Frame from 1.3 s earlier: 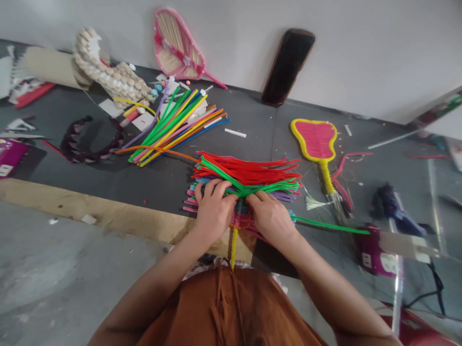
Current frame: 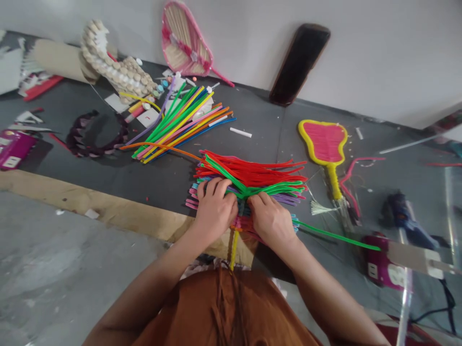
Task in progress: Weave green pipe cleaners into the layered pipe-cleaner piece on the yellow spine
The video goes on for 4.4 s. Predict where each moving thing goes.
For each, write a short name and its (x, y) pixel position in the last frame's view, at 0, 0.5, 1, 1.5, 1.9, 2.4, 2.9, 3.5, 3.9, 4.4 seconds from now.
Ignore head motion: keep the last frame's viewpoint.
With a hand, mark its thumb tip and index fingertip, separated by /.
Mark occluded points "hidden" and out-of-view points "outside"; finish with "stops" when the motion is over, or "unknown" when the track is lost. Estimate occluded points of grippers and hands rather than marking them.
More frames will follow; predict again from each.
green pipe cleaner: (306, 227) (308, 226) (311, 221) (316, 230) (305, 222) (291, 213) (267, 202) (241, 191) stops
left hand: (234, 200)/(232, 204) (237, 197)/(235, 205) (232, 199)/(233, 200) (227, 197)/(228, 198) (223, 206)/(223, 201) (230, 228)/(227, 210) (233, 228)/(228, 210) (202, 176)/(194, 160) (210, 174)/(207, 169) (213, 190)/(223, 176)
right hand: (254, 205)/(250, 207) (252, 205)/(249, 205) (262, 203)/(259, 204) (265, 205)/(261, 206) (251, 201)/(250, 203) (226, 194)/(229, 195) (200, 158)/(200, 161) (292, 206)/(291, 201) (282, 203)/(279, 203) (264, 205)/(263, 193)

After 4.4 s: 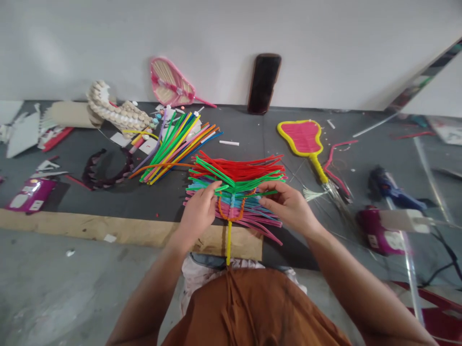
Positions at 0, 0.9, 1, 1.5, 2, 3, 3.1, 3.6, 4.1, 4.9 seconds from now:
green pipe cleaner: (242, 191) (240, 195) (241, 196) (238, 194) (241, 191) (242, 191) (240, 190) (234, 187) (233, 183) (235, 180)
left hand: (215, 196)/(221, 182) (220, 196)/(227, 192) (220, 196)/(227, 192) (223, 196)/(228, 194) (230, 193)/(225, 196) stops
right hand: (260, 199)/(258, 189) (255, 194)/(252, 193) (253, 199)/(247, 198) (247, 195)/(244, 198) (245, 192)/(243, 194) (243, 191)/(243, 194) (243, 191)/(243, 195) (243, 193)/(242, 197) (241, 188)/(243, 190) (242, 188)/(242, 189)

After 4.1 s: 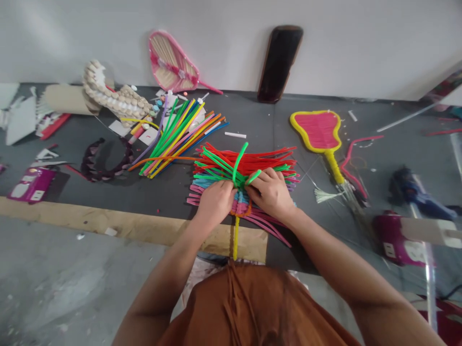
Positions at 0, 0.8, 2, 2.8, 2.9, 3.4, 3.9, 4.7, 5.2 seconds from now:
green pipe cleaner: (238, 180) (239, 177) (239, 178) (246, 173) (246, 173) (241, 173) (243, 176) (243, 184) (245, 186)
left hand: (233, 190)/(232, 193) (234, 188)/(232, 194) (234, 188)/(234, 192) (237, 186)/(239, 189) (237, 186)/(239, 189) (237, 179)/(235, 186) (236, 181)/(235, 184) (229, 179)/(227, 180) (220, 199)/(226, 194)
right hand: (247, 185)/(248, 188) (247, 186)/(247, 187) (246, 182)/(245, 183) (244, 180)/(245, 182) (244, 180)/(245, 183) (246, 183)/(240, 181) (254, 184)/(245, 176) (257, 186)/(256, 193) (267, 194)/(264, 198)

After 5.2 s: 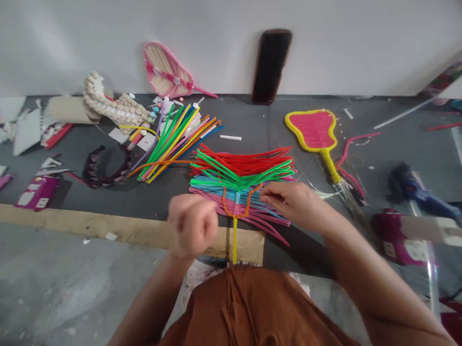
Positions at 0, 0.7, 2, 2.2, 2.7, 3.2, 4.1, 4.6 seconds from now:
left hand: (213, 201)/(217, 197) (238, 212)/(236, 194) (244, 215)/(239, 202) (243, 214)/(240, 202) (249, 223)/(243, 209) (251, 219)/(242, 187) (164, 204)/(163, 193) (169, 204)/(174, 200)
right hand: (261, 195)/(258, 199) (251, 194)/(245, 193) (247, 199)/(243, 197) (248, 198)/(244, 197) (256, 206)/(236, 197) (249, 211)/(243, 184) (316, 193)/(308, 187) (301, 196)/(293, 193)

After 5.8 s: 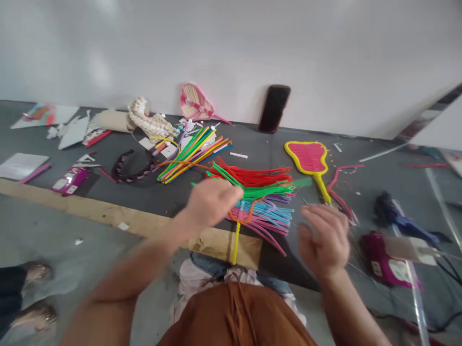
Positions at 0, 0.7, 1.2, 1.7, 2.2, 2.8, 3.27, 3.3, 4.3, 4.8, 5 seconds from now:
green pipe cleaner: (256, 191) (280, 212) (290, 203) (291, 206) (291, 210) (289, 210) (287, 211) (287, 211) (290, 204) stops
left hand: (234, 192)/(234, 195) (240, 207)/(243, 204) (238, 201)/(239, 205) (238, 202)/(240, 205) (237, 202)/(238, 206) (237, 203)/(238, 210) (237, 204)/(238, 211) (236, 204)/(238, 210) (237, 204)/(241, 205) stops
right hand: (298, 221)/(293, 211) (261, 208)/(249, 206) (255, 201)/(254, 207) (253, 202)/(252, 206) (253, 204)/(253, 209) (254, 205)/(253, 210) (252, 205)/(251, 210) (252, 205)/(251, 210) (257, 204)/(255, 208) stops

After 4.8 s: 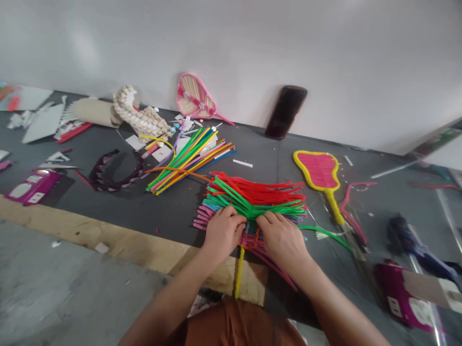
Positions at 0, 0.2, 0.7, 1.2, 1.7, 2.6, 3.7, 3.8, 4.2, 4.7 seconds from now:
green pipe cleaner: (303, 228) (302, 227) (302, 227) (300, 233) (298, 237) (294, 239) (321, 251) (321, 250) (322, 250) (313, 245)
left hand: (241, 223)/(245, 224) (241, 224)/(246, 224) (241, 223)/(246, 225) (242, 224)/(245, 225) (240, 234)/(242, 234) (239, 235)/(241, 235) (236, 219)/(239, 223) (238, 220)/(242, 224) (235, 221)/(239, 224) (230, 216)/(236, 217)
right hand: (264, 226)/(260, 228) (264, 226)/(259, 228) (265, 226)/(259, 228) (260, 225)/(259, 230) (261, 226)/(260, 232) (255, 227)/(254, 229) (270, 232)/(270, 237) (270, 232)/(269, 237) (271, 232)/(269, 235) (266, 222)/(264, 226)

